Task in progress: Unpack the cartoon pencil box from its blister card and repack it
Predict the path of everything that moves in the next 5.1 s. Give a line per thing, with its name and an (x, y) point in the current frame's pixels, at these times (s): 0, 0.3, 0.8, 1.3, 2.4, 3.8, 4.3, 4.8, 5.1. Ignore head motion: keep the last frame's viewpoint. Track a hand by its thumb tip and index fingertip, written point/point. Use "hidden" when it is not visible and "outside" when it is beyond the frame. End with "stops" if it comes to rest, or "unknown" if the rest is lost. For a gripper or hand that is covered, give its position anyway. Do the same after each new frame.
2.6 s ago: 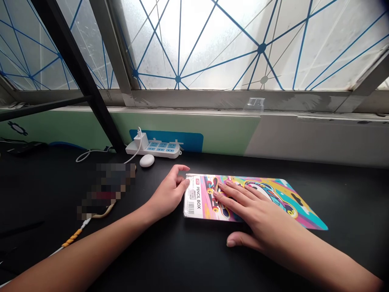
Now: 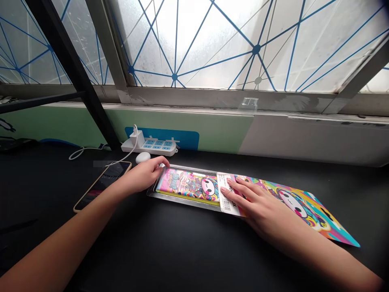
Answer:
colorful cartoon backing card: (281, 206) (278, 202) (273, 196) (309, 203) (206, 218) (210, 221) stops
clear plastic blister tray: (204, 190) (210, 189) (202, 185) (193, 178) (207, 176) stops
green cartoon pencil box: (198, 187) (204, 186) (197, 183) (191, 177) (204, 174) (199, 175) (210, 224) (216, 230) (218, 236)
left hand: (165, 169)/(168, 169) (185, 178)/(186, 171) (192, 198)/(202, 178) (181, 189)/(191, 171) (189, 188)/(187, 167) (178, 175)/(180, 152) (162, 221)/(185, 229) (163, 248)/(172, 202) (162, 248)/(163, 189)
right hand: (240, 204)/(221, 190) (238, 203)/(220, 188) (237, 198)/(218, 186) (277, 192)/(248, 176) (182, 213)/(179, 214) (216, 179)/(222, 168) (266, 247)/(245, 241) (252, 258)/(242, 224) (265, 209)/(255, 212)

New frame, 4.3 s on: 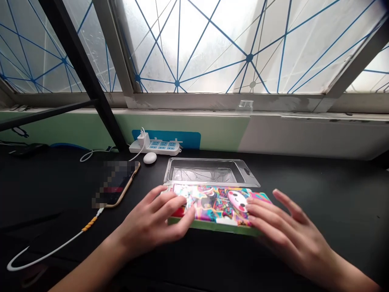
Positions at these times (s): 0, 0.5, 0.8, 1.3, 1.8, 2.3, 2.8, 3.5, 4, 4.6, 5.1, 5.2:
green cartoon pencil box: (214, 208) (220, 215) (222, 219) (223, 219) (223, 217) (223, 211) (220, 209) (219, 207) (219, 204) (221, 206) (221, 205) (220, 201)
left hand: (174, 207)/(193, 212) (174, 233)/(181, 193) (173, 233)/(173, 181) (173, 228)/(172, 182) (180, 216)/(178, 196) (184, 208)/(177, 210) (182, 218)/(178, 187) (182, 221)/(177, 177) (170, 197)/(180, 191) (175, 203)/(180, 190) (178, 222)/(175, 182) (180, 215)/(174, 180)
right hand: (262, 226)/(244, 219) (251, 238)/(242, 209) (261, 196)/(253, 200) (267, 212)/(257, 210) (271, 253)/(250, 208) (257, 207)/(251, 199) (249, 202)/(243, 195) (213, 190)/(215, 197) (228, 224)/(220, 225) (271, 239)/(257, 191) (264, 227)/(259, 192) (264, 221)/(262, 187)

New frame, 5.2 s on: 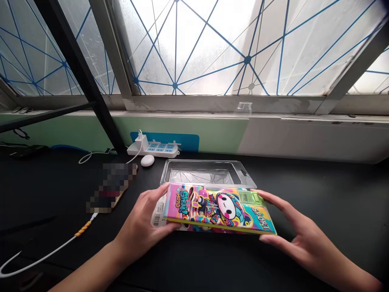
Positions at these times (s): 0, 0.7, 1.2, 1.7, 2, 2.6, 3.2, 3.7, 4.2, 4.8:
colorful cartoon backing card: (207, 211) (207, 211) (207, 211) (209, 207) (214, 225) (220, 232) (258, 202) (257, 195) (276, 202) (283, 201)
clear plastic blister tray: (207, 174) (207, 174) (207, 174) (207, 174) (207, 174) (207, 174) (201, 175) (198, 177) (199, 187) (202, 187)
green cartoon pencil box: (216, 208) (204, 167) (206, 171) (204, 171) (204, 171) (204, 171) (198, 174) (196, 176) (199, 184) (203, 185)
left hand: (175, 221)/(169, 185) (182, 171)/(177, 153) (185, 175)/(179, 163) (185, 180)/(193, 169) (184, 179)/(193, 168) (185, 179)/(193, 168) (174, 182)/(185, 173) (197, 191)/(199, 169) (195, 199)/(199, 177) (194, 190)/(200, 179)
right hand: (263, 228)/(260, 193) (230, 180)/(231, 162) (233, 179)/(229, 168) (218, 255)/(202, 204) (215, 241)/(208, 215) (215, 208)/(221, 205) (242, 180)/(262, 193) (236, 173)/(240, 178) (245, 178)/(249, 184) (244, 175)/(257, 184)

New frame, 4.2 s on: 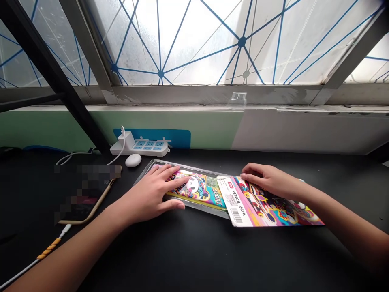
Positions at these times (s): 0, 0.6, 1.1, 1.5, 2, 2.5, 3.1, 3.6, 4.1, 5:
colorful cartoon backing card: (272, 202) (280, 200) (284, 197) (276, 208) (282, 210) (267, 208) (214, 203) (218, 204) (215, 206) (200, 199)
clear plastic blister tray: (188, 189) (192, 190) (193, 191) (197, 197) (198, 205) (194, 206) hidden hidden hidden (200, 188)
green cartoon pencil box: (187, 187) (191, 189) (192, 189) (192, 196) (191, 203) (188, 203) hidden hidden hidden (194, 190)
left hand: (184, 204)/(189, 178) (182, 194)/(190, 180) (181, 194)/(189, 180) (192, 215)/(197, 188) (170, 174)/(180, 171) (154, 166)/(170, 158) (144, 161)/(165, 158) (166, 179)/(166, 157) (167, 170)/(166, 162) (139, 156)/(164, 171)
right hand: (239, 176)/(243, 181) (239, 173)/(252, 182) (240, 171)/(252, 180) (231, 174)/(247, 185) (244, 192)/(251, 191) (231, 190)/(230, 182) (167, 188)/(173, 175) (232, 176)/(234, 181) (225, 182)/(234, 190) (237, 201)/(239, 204)

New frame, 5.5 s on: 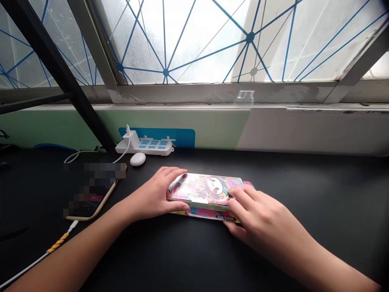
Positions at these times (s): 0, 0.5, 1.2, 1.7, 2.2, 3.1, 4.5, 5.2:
colorful cartoon backing card: (211, 208) (210, 208) (217, 171) (208, 178) (222, 185) (228, 186) (228, 186) (231, 187)
clear plastic blister tray: (210, 195) (210, 195) (215, 183) (207, 189) hidden hidden hidden hidden
green cartoon pencil box: (205, 191) (208, 192) (213, 185) (206, 189) hidden hidden hidden hidden
left hand: (187, 209)/(189, 174) (181, 204)/(191, 176) (180, 178)/(171, 145) (178, 183)/(181, 182) (184, 192)/(181, 194) (175, 173)/(174, 162) (172, 182)/(174, 168) (175, 181)/(174, 169)
right hand: (231, 213)/(230, 210) (229, 213)/(223, 177) (238, 198)/(240, 168) (246, 194)/(234, 186) (231, 201)/(224, 188) (199, 214)/(191, 185) (190, 223)/(181, 182) (219, 228)/(205, 187)

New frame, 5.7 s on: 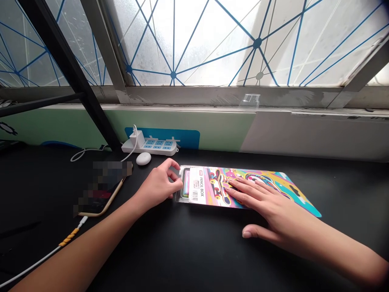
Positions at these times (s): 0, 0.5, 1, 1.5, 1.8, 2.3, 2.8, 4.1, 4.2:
colorful cartoon backing card: (250, 189) (250, 188) (259, 193) (281, 207) (275, 200) (273, 197) (309, 206) (224, 216) (222, 214)
clear plastic blister tray: (225, 187) (219, 183) (214, 186) (205, 183) (206, 183) (201, 183) (204, 186) (215, 176) (215, 176)
green cartoon pencil box: (220, 187) (214, 183) (210, 184) (199, 180) (200, 181) (199, 182) (202, 183) (211, 175) (210, 174)
left hand: (180, 183)/(179, 172) (184, 173)/(178, 168) (178, 172)/(175, 165) (164, 165)/(165, 157) (165, 165)/(166, 158) (207, 195)/(205, 174) (204, 194)/(201, 172) (211, 179)/(208, 167) (209, 179)/(207, 166)
right hand: (241, 229)/(226, 189) (205, 209)/(197, 182) (209, 196)/(194, 181) (229, 198)/(212, 184) (224, 197)/(210, 182) (225, 196)/(209, 183) (265, 204)/(245, 193) (171, 229)/(171, 213) (171, 226)/(172, 218)

